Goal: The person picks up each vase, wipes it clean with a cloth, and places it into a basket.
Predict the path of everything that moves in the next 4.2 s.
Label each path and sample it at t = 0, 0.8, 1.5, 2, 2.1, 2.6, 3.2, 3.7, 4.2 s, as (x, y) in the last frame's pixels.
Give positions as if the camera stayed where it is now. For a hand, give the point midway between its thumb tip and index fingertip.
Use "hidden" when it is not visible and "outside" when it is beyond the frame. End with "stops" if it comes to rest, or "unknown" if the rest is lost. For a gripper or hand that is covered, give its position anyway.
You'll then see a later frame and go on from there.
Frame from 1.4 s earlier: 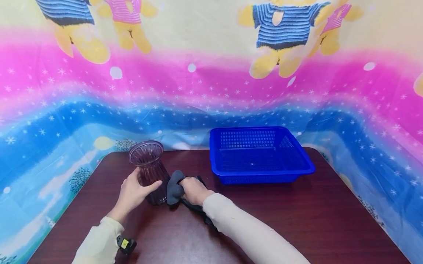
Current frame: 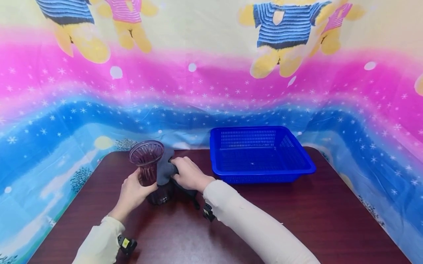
dark gray cloth: (169, 172) (170, 174) (174, 182) (177, 187) (177, 187) (177, 188) (176, 186) (171, 176) (168, 171)
right hand: (173, 173) (176, 177) (181, 188) (183, 194) (184, 194) (184, 195) (182, 192) (176, 179) (173, 173)

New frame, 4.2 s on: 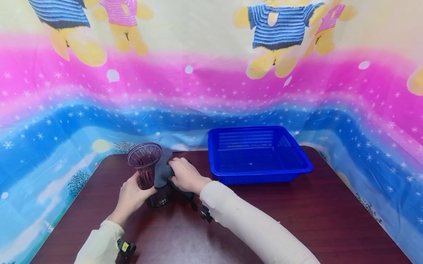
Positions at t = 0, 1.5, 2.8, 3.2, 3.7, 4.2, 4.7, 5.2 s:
dark gray cloth: (166, 172) (175, 190) (172, 184) (168, 178) (165, 174) (169, 178) (172, 185) (175, 189)
right hand: (171, 175) (182, 196) (177, 189) (173, 182) (170, 176) (173, 182) (178, 190) (182, 195)

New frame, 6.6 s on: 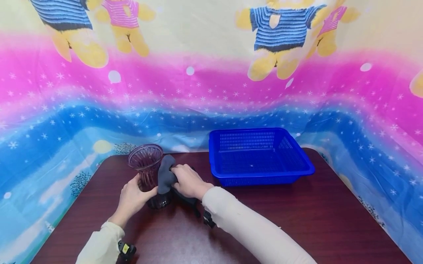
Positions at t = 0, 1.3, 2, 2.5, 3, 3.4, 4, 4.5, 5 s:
dark gray cloth: (169, 177) (173, 184) (175, 190) (175, 190) (174, 188) (172, 183) (167, 175) (169, 177) (172, 186)
right hand: (173, 179) (178, 188) (182, 196) (182, 196) (178, 192) (176, 187) (172, 179) (173, 180) (177, 190)

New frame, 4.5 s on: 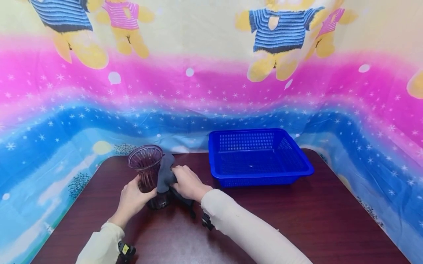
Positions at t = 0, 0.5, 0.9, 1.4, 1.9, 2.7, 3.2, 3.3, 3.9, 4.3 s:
dark gray cloth: (169, 177) (172, 186) (173, 189) (175, 191) (176, 191) (168, 175) (166, 173) (167, 174) (171, 184) (174, 190)
right hand: (172, 181) (177, 191) (179, 194) (181, 197) (181, 196) (172, 178) (170, 176) (170, 177) (177, 187) (181, 195)

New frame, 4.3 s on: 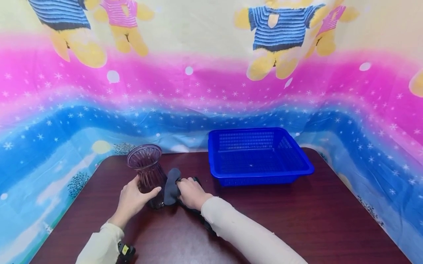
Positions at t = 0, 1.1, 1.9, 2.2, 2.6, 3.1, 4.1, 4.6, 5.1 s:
dark gray cloth: (174, 189) (176, 190) (176, 190) (176, 190) (177, 190) (176, 190) (170, 181) (167, 174) (169, 178)
right hand: (180, 194) (180, 197) (181, 198) (180, 198) (180, 198) (181, 197) (174, 185) (170, 178) (173, 183)

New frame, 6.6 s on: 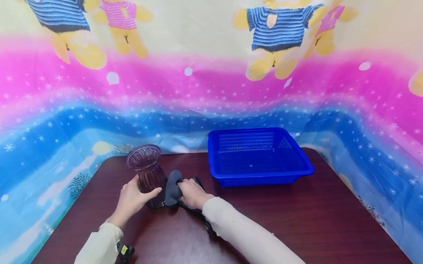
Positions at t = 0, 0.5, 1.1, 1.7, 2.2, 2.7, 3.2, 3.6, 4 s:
dark gray cloth: (175, 190) (173, 187) (167, 177) (165, 174) (169, 179) (172, 185) (175, 189) stops
right hand: (181, 196) (178, 192) (171, 179) (169, 176) (173, 183) (177, 189) (180, 193) (181, 194) (180, 191)

